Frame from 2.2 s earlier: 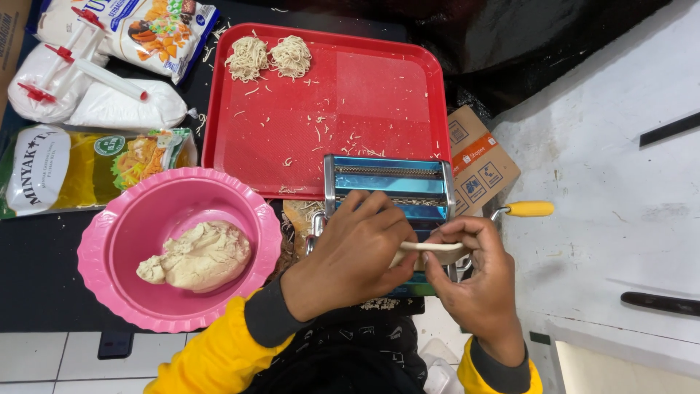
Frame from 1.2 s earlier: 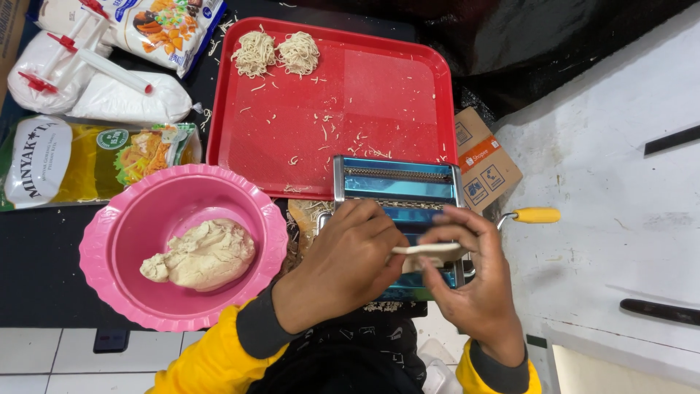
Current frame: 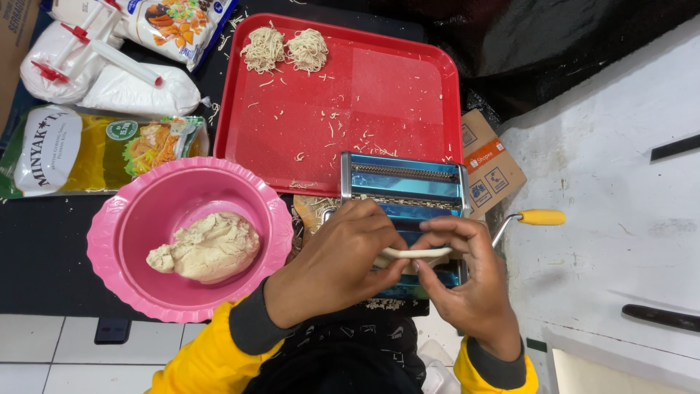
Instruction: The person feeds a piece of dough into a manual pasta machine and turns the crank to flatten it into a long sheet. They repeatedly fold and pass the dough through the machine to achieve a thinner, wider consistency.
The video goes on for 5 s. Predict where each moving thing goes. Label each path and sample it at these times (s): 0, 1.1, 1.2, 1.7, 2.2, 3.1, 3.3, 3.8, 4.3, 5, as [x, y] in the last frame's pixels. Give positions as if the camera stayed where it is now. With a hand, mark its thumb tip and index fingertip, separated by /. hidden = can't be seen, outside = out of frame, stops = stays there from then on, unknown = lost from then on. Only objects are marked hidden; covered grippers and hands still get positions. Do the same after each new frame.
flattened dough sheet: [415, 256] [426, 266] [427, 267] [439, 274] [457, 246] [436, 283] [437, 267] [431, 258] [444, 262] [454, 264]
pasta machine crank with yellow handle: [537, 218] [537, 218] [537, 218] [537, 218] [537, 218] [537, 218] [537, 218] [537, 218] [537, 218] [487, 238]
left hand: [408, 264]/[400, 255] [413, 270]/[404, 263] [414, 281]/[410, 255] [424, 273]/[417, 264] [442, 276]/[430, 271] [443, 289]/[429, 287] [412, 267]/[369, 280] [417, 243]/[395, 265] [449, 269]/[464, 256] [446, 262]/[466, 250]
right hand: [414, 262]/[433, 226] [421, 268]/[443, 240] [427, 269]/[452, 257] [430, 270]/[464, 266] [498, 250]/[505, 204] [439, 277]/[448, 270] [475, 258]/[475, 249] [470, 259]/[468, 247] [470, 246]/[466, 241] [500, 231]/[486, 228]

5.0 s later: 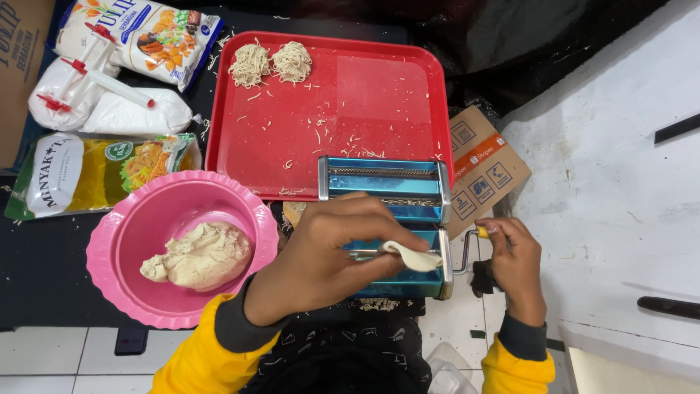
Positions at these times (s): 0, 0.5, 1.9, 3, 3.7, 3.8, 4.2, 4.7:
flattened dough sheet: [415, 257] [387, 212] [383, 229] [373, 259] [383, 319] [384, 331] [409, 293] [400, 186]
pasta machine crank with yellow handle: [480, 233] [510, 326] [521, 208] [484, 278] [482, 252] [477, 264] [493, 262] [493, 262]
left hand: [408, 255]/[423, 243] [410, 176]/[388, 185] [392, 189]/[379, 168] [378, 297]/[383, 300] [387, 339]/[341, 356] [396, 361]/[353, 372] [420, 298]/[408, 299] [419, 138]/[407, 117]
right hand: [492, 225]/[478, 223] [497, 336]/[504, 342] [505, 216]/[502, 210] [473, 281]/[471, 282] [470, 256]/[463, 254] [469, 272]/[472, 251] [399, 348]/[406, 322] [406, 247]/[411, 245]

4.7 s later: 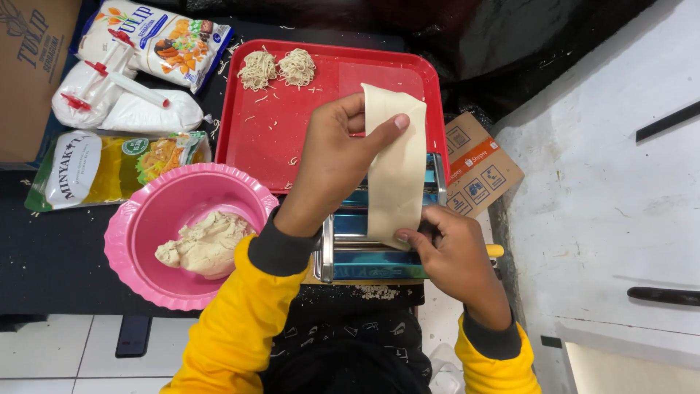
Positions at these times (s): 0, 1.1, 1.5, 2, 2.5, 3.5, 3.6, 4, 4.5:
flattened dough sheet: [396, 170] [389, 196] [388, 195] [388, 195] [390, 194] [388, 166] [387, 165] [386, 181] [386, 181]
pasta machine crank with yellow handle: [493, 251] [493, 251] [493, 251] [493, 251] [474, 259] [527, 209] [494, 202] [511, 322] [458, 251]
left hand: [411, 120]/[401, 104] [329, 183]/[324, 166] [316, 237]/[307, 222] [319, 245]/[309, 218] [398, 265]/[388, 241] [387, 106]/[395, 86] [394, 100]/[399, 82] [361, 108]/[351, 87] [339, 204]/[323, 178]
right hand: [403, 229]/[407, 228] [397, 237]/[426, 212] [427, 241]/[427, 240] [426, 244]/[425, 244] [470, 265]/[469, 249] [526, 199]/[522, 193] [498, 199]/[494, 196] [498, 326]/[510, 336] [452, 229]/[465, 243]

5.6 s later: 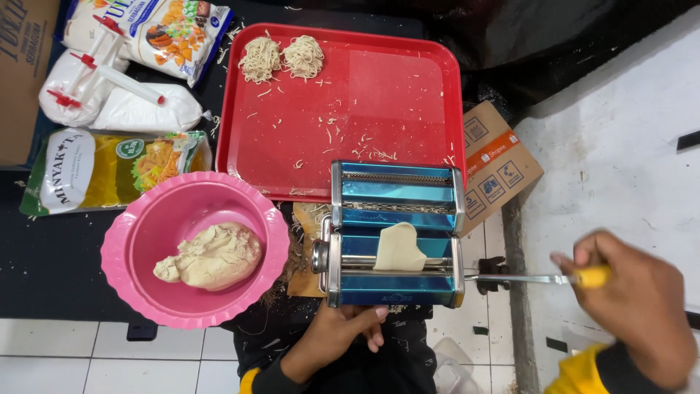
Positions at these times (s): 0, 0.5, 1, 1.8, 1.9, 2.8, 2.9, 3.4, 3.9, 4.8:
flattened dough sheet: [398, 248] [394, 262] [409, 256] [451, 239] [431, 205] [401, 159] [402, 166] [399, 213] stops
pasta machine crank with yellow handle: [581, 278] [500, 323] [497, 226] [510, 293] [510, 293] [510, 293] [510, 293] [510, 293] [510, 293] [499, 290]
left hand: [386, 312]/[390, 304] [398, 308]/[404, 302] [388, 301]/[392, 308] [501, 202]/[416, 234] [481, 108]/[418, 154] [435, 38]/[422, 49] [420, 54]/[413, 64] [342, 210]/[334, 196] [323, 260]/[317, 245] [399, 299]/[404, 266]
right hand: [556, 262]/[583, 271] [482, 327]/[504, 328] [503, 233]/[492, 222] [400, 304]/[403, 292] [402, 298]/[404, 255] [412, 261]/[431, 260] [415, 270]/[433, 263] [418, 291]/[413, 279] [422, 291]/[417, 275] [505, 311]/[496, 271]

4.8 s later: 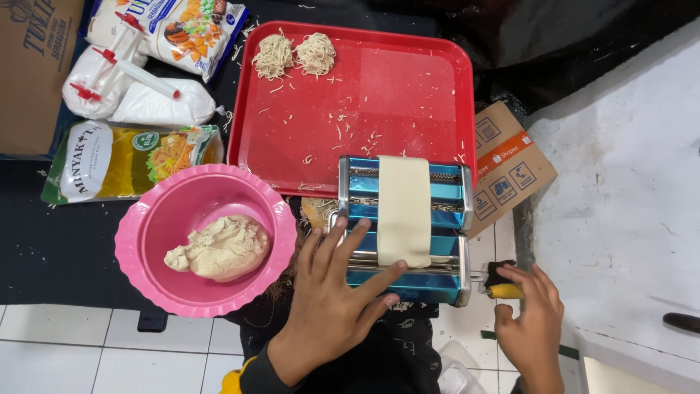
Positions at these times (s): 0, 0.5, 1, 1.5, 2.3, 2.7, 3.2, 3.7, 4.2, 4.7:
flattened dough sheet: [404, 212] [402, 210] [404, 188] [402, 179] [403, 188] [394, 197] [392, 217] [388, 229] [385, 246] [380, 259]
pasta machine crank with yellow handle: [502, 291] [548, 353] [529, 215] [583, 336] [585, 334] [488, 256] [552, 223] [586, 345] [490, 291] [530, 218]
left hand: [397, 294]/[403, 260] [379, 130]/[360, 117] [409, 136]/[436, 83] [423, 109]/[435, 79] [442, 122]/[449, 94] [396, 117]/[402, 105] [360, 381]/[365, 291] [389, 302]/[390, 320] [389, 305]/[394, 306] [393, 297]/[397, 289]
right hand: [508, 312]/[500, 272] [523, 331]/[540, 341] [519, 214]/[523, 206] [567, 333]/[586, 334] [581, 341]/[591, 337] [485, 263]/[490, 252] [552, 216]/[560, 216] [581, 344]/[588, 350] [500, 301]/[496, 290] [522, 214]/[517, 203]

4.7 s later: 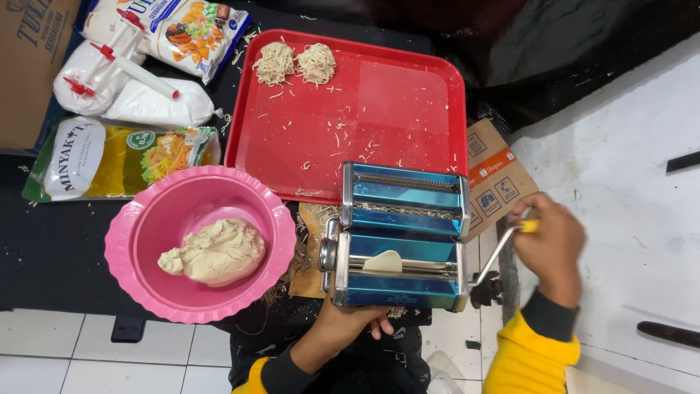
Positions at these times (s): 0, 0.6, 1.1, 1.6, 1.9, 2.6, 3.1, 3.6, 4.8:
flattened dough sheet: [383, 263] [384, 317] [404, 360] [459, 207] [420, 146] [399, 174] [402, 213] [402, 210] [399, 207]
pasta machine crank with yellow handle: [524, 227] [580, 271] [505, 262] stops
left hand: [394, 301]/[397, 294] [391, 330]/[395, 334] outside/[346, 393] [618, 67]/[437, 111] outside/[420, 1] [413, 52]/[399, 63] [415, 96]/[401, 111] [386, 264]/[367, 256] [331, 263]/[329, 233]
right hand: [515, 223]/[511, 212] [556, 268]/[572, 258] [455, 325]/[473, 273] [409, 306]/[400, 284] [416, 274]/[410, 244] [406, 267]/[417, 239] [420, 262]/[423, 247] [416, 258]/[427, 247] [456, 286]/[454, 284]

